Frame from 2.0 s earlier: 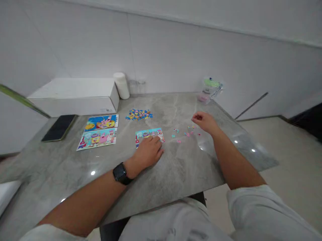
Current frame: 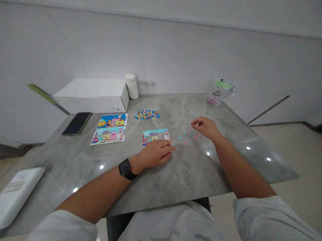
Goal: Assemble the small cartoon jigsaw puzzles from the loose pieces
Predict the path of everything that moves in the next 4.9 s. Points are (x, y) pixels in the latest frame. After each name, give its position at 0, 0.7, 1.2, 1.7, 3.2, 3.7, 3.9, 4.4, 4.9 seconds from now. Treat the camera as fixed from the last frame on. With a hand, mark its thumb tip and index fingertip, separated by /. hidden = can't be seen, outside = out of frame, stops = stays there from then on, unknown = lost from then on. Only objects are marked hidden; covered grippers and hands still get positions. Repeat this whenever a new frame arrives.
dark pink puzzle piece: (192, 126) (165, 130) (160, 132) (159, 133) (159, 136) stops
left hand: (171, 154)/(175, 152) (158, 135)/(158, 134) (158, 133)/(157, 136) (157, 133)/(156, 135) (155, 140)/(159, 141) (155, 140)/(160, 140) (155, 140)/(160, 140) (155, 139)/(159, 138) (156, 137)/(161, 135)
right hand: (193, 126)/(192, 126) (163, 131)/(165, 130) (161, 133)/(162, 132) (162, 135)/(161, 128) (162, 138)/(160, 139) (165, 137)/(161, 138) (166, 136)/(161, 138) (166, 136)/(161, 138) (166, 133)/(160, 130)

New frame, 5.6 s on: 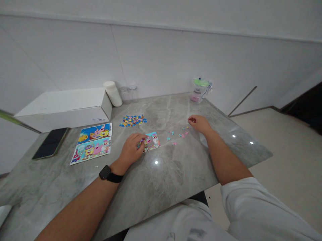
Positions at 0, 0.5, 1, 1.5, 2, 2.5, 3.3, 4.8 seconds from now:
white and blue puzzle piece: (170, 131) (170, 131) (169, 132) (169, 130) (149, 128) (138, 138) (137, 142) (136, 143)
left hand: (143, 142)/(148, 139) (142, 140)/(146, 137) (139, 139)/(144, 135) (121, 130)/(123, 126) (128, 131)/(129, 127) (138, 141)/(138, 141) (135, 143)/(136, 146) (128, 148)/(129, 145)
right hand: (189, 122)/(188, 122) (190, 134)/(186, 132) (171, 133)/(169, 132) (173, 133)/(168, 131) (150, 132)/(149, 129) (139, 139)/(142, 139) (141, 142)/(139, 140) (139, 143)/(136, 145)

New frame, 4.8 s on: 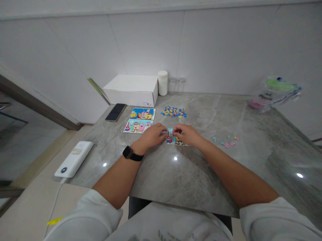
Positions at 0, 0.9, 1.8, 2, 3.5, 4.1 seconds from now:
white and blue puzzle piece: (174, 133) (170, 138) (171, 139) (171, 139) hidden hidden
left hand: (166, 135)/(167, 133) (169, 141)/(169, 137) (170, 141)/(170, 140) (170, 141)/(170, 140) (170, 133)/(172, 130) (171, 134)/(173, 132)
right hand: (176, 135)/(173, 135) (174, 138)/(171, 138) (174, 135)/(175, 135) (177, 131)/(177, 131) (210, 142)/(209, 140) (210, 143)/(206, 141)

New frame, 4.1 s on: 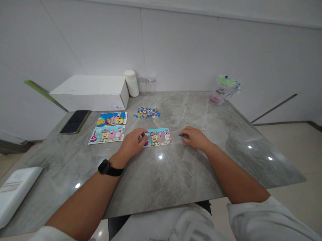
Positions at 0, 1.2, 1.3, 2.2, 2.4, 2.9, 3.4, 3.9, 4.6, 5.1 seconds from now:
turquoise puzzle piece: (180, 137) (162, 128) stops
left hand: (145, 137)/(147, 134) (157, 148)/(160, 142) (158, 149)/(161, 143) (159, 153)/(162, 145) (159, 153)/(162, 145) (158, 153)/(162, 145) (158, 153)/(161, 145) (157, 149)/(161, 144) (155, 145)/(159, 144) (154, 141)/(157, 140)
right hand: (184, 138)/(180, 137) (164, 129)/(162, 130) (164, 131)/(162, 131) (164, 131)/(163, 132) (164, 131)/(163, 132) (164, 128)/(163, 129) (164, 130)/(163, 130) (196, 107)/(197, 108) (203, 129)/(201, 130) (190, 134)/(184, 133)

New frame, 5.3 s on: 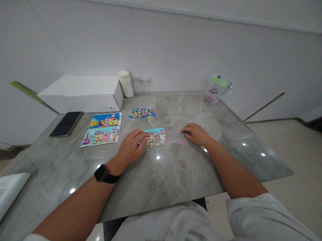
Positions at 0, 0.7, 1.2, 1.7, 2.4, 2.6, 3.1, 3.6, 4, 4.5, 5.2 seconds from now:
light blue patterned puzzle piece: (182, 132) (183, 134) (154, 126) (140, 129) (138, 132) (139, 131) (138, 132) stops
left hand: (146, 139)/(150, 137) (143, 137)/(149, 135) (132, 128)/(137, 129) (139, 131)/(138, 133) (137, 130)/(136, 133) (135, 129)/(136, 133) (137, 131)/(136, 134) (141, 135)/(140, 137) (137, 133)/(138, 136) (140, 136)/(140, 138) (141, 136)/(140, 138)
right hand: (185, 134)/(181, 133) (185, 136)/(184, 136) (155, 127)/(155, 126) (141, 130)/(144, 126) (139, 132)/(142, 132) (140, 133)/(143, 133) (139, 134)/(143, 134) (142, 132)/(144, 131) (143, 133)/(145, 132) (146, 131)/(144, 130) (143, 137)/(143, 132)

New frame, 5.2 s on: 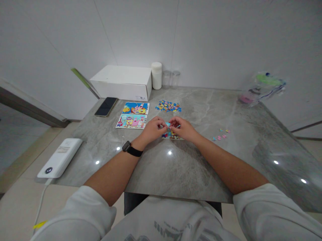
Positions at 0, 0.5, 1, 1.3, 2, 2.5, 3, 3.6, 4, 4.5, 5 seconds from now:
yellow and pink puzzle piece: (227, 131) (227, 131) (227, 131) (227, 131) (227, 131) (227, 131) (227, 131) (227, 131) (227, 131) (227, 131) (217, 130)
left hand: (167, 128)/(166, 129) (163, 119)/(165, 120) (165, 135)/(163, 127) (166, 135)/(162, 129) (166, 136)/(162, 131) (166, 136)/(162, 131) (166, 136)/(167, 131) (166, 129)/(171, 128) (167, 127)/(168, 126) stops
right hand: (170, 128)/(169, 124) (172, 125)/(170, 123) (168, 124)/(167, 124) (170, 128)/(168, 128) (168, 128)/(165, 129) (168, 127)/(165, 126) (179, 105)/(179, 106) (215, 121)/(213, 121) (234, 123)/(231, 122) (229, 132)/(227, 132) (220, 131)/(216, 131)

